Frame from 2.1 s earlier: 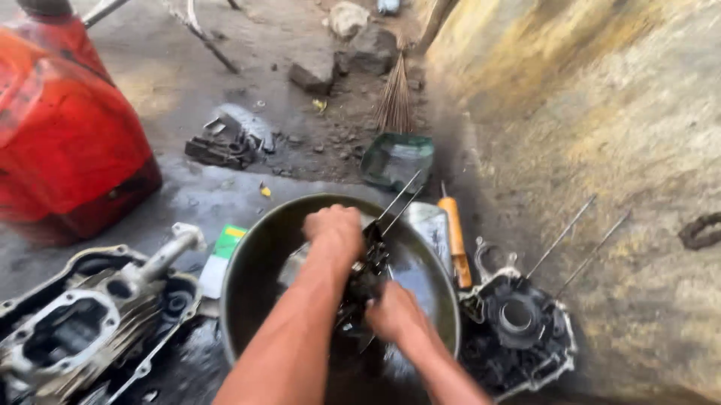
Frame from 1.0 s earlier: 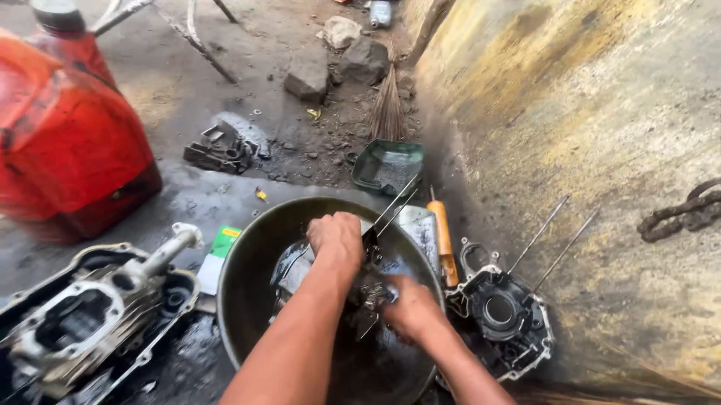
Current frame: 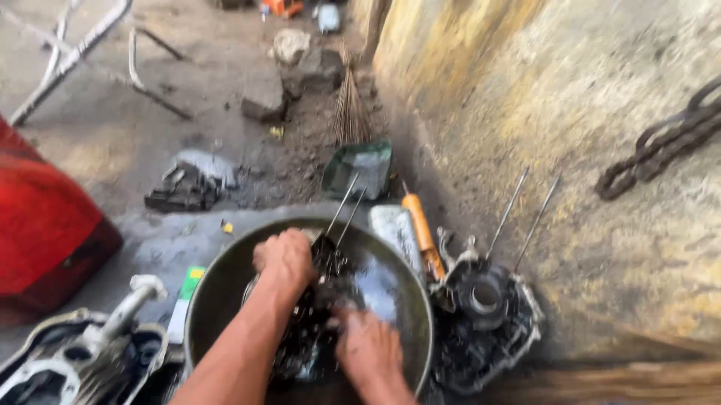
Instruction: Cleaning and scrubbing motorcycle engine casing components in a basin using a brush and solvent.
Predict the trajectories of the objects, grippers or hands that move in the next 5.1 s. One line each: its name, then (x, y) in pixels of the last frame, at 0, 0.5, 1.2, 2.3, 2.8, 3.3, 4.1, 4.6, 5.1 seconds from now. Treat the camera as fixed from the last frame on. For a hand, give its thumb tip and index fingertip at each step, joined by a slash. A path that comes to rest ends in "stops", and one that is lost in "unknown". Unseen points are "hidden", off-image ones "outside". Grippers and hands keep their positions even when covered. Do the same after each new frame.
paintbrush with teal handle: (344, 318) (335, 335) (342, 312) (338, 304) (332, 323) (335, 313) (330, 322) (338, 319) (316, 330)
left hand: (314, 278)/(294, 250) (310, 276)/(296, 253) (304, 260)/(303, 250) (305, 267)/(302, 255) (305, 267)/(294, 244) (305, 270)/(291, 245) (305, 269)/(289, 247) (310, 270)/(291, 244) (317, 269)/(299, 246)
right hand: (348, 328)/(338, 313) (355, 349)/(337, 334) (329, 308)/(348, 301) (321, 309)/(342, 298) (326, 333)/(339, 286) (349, 332)/(335, 283) (327, 322)/(312, 307) (330, 322)/(348, 283) (312, 312)/(326, 284)

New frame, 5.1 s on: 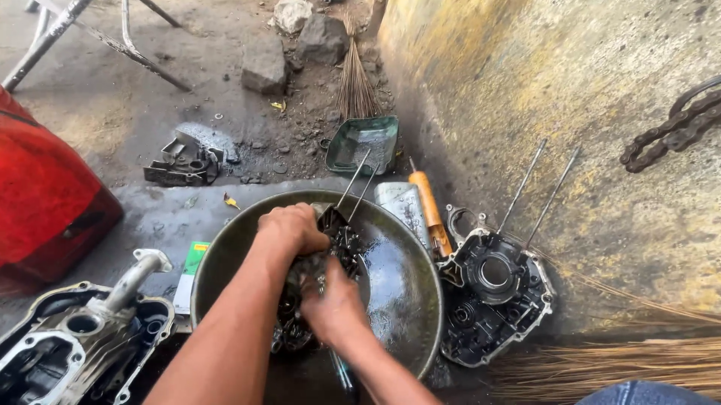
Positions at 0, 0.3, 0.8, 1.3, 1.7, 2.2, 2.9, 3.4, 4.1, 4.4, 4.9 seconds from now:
engine crankcase half with two long studs: (313, 276) (310, 271) (318, 286) (296, 272) (308, 268) (308, 268) (308, 266) (308, 273) (310, 274) (310, 271) (317, 279)
paintbrush with teal handle: (321, 304) (320, 297) (356, 308) (374, 281) (374, 289) (375, 301) (381, 310) stops
left hand: (321, 244)/(302, 222) (329, 243)/(305, 215) (315, 257)/(293, 220) (303, 247)/(272, 223) (306, 235)/(270, 223) (310, 240)/(279, 227) (313, 238)/(279, 226) (323, 240)/(278, 224) (318, 246)/(282, 219) stops
right hand: (316, 287)/(331, 260) (323, 310)/(350, 266) (346, 304)/(367, 266) (372, 296)/(380, 261) (354, 298)/(362, 275) (341, 306)/(340, 268) (344, 301)/(341, 269) (336, 308)/(331, 282) (327, 334)/(321, 306) (324, 325)/(332, 292) (325, 335)/(342, 306)

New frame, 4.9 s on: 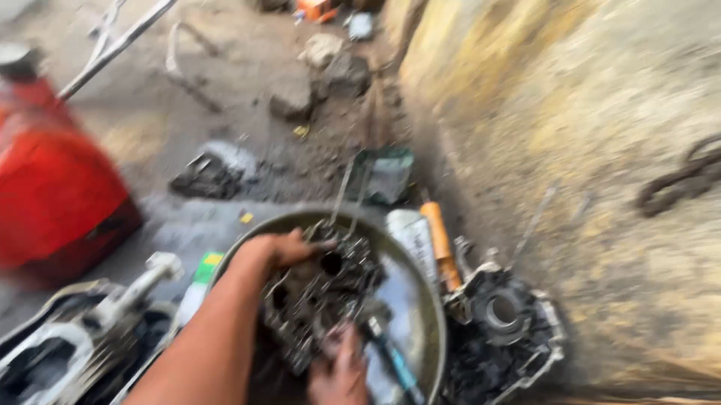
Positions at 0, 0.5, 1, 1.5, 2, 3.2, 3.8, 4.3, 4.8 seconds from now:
engine crankcase half with two long studs: (318, 295) (304, 286) (310, 290) (310, 290) (310, 288) (294, 284) (311, 279) (309, 290) (311, 284)
left hand: (318, 259)/(288, 230) (301, 251)/(286, 229) (308, 254)/(276, 235) (311, 262)/(283, 227) (289, 267)/(288, 232) (320, 260)/(296, 234) (335, 243)/(316, 223) (340, 244)/(322, 225) (343, 244)/(321, 222)
right hand: (322, 352)/(341, 323) (331, 339)/(325, 317) (300, 348)/(306, 298) (307, 346)/(311, 300) (304, 351)/(302, 310) (337, 305)/(344, 292) (342, 331)/(355, 295) (358, 322)/(356, 303) (369, 316)/(365, 311)

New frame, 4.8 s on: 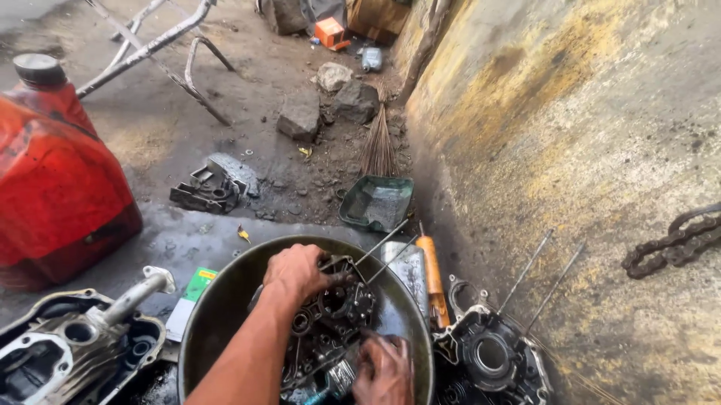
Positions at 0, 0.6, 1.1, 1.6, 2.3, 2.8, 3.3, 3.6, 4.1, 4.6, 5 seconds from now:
right hand: (367, 360)/(362, 354) (369, 375)/(357, 357) (361, 379)/(351, 369) (348, 380)/(337, 371) (316, 396)/(305, 375) unknown

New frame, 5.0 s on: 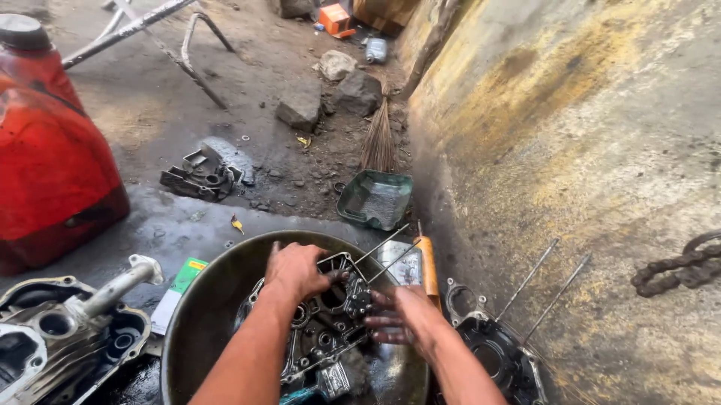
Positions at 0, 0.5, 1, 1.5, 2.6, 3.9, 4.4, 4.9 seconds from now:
engine crankcase half with two long studs: (310, 315) (307, 317) (309, 318) (308, 304) (296, 306) (309, 319) (307, 316) (298, 324)
paintbrush with teal handle: (328, 382) (328, 382) (328, 382) hidden (374, 371) (332, 338) (326, 346) (320, 347)
left hand: (344, 280)/(325, 256) (337, 278)/(317, 256) (336, 287)/(308, 251) (336, 276)/(324, 245) (344, 270)/(332, 256) (339, 287)/(319, 258) (348, 292)/(317, 257) (349, 289)/(309, 260)
right hand: (387, 294)/(387, 291) (360, 358)/(366, 346) outside outside/(387, 390) (370, 369)/(382, 344) (332, 346)/(329, 336) (330, 352)/(336, 344) (322, 360)/(321, 347)

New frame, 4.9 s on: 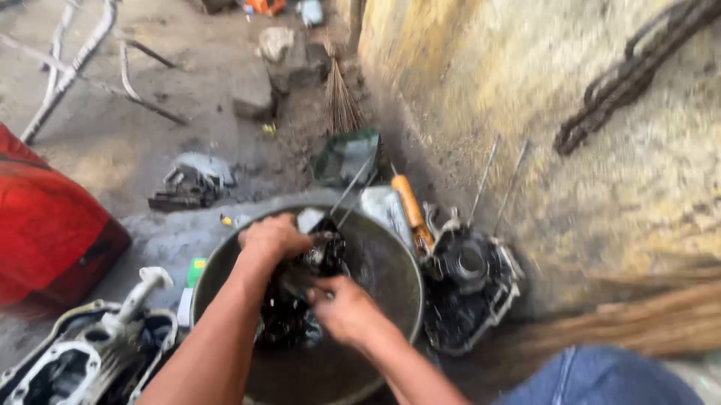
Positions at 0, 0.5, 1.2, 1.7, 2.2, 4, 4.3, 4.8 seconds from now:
engine crankcase half with two long studs: (293, 281) (295, 271) (308, 266) (299, 275) (292, 274) (304, 267) (301, 261) (304, 254)
paintbrush with teal handle: (312, 292) (354, 277) (348, 290) (342, 295) (357, 288) (351, 256) (339, 248) (343, 283)
left hand: (327, 239)/(289, 226) (302, 211)/(272, 229) (322, 185)/(314, 198) (268, 113)/(264, 128) (250, 141)/(250, 146) (303, 149)/(295, 153) (303, 147)/(289, 148) (300, 145)/(290, 144)
right hand: (314, 301)/(315, 293) (354, 279)/(366, 270) (348, 294)/(360, 280) (352, 304)/(358, 293) (363, 306)/(368, 284) (357, 287)/(362, 252) (342, 279)/(352, 242) (348, 322)/(353, 292)

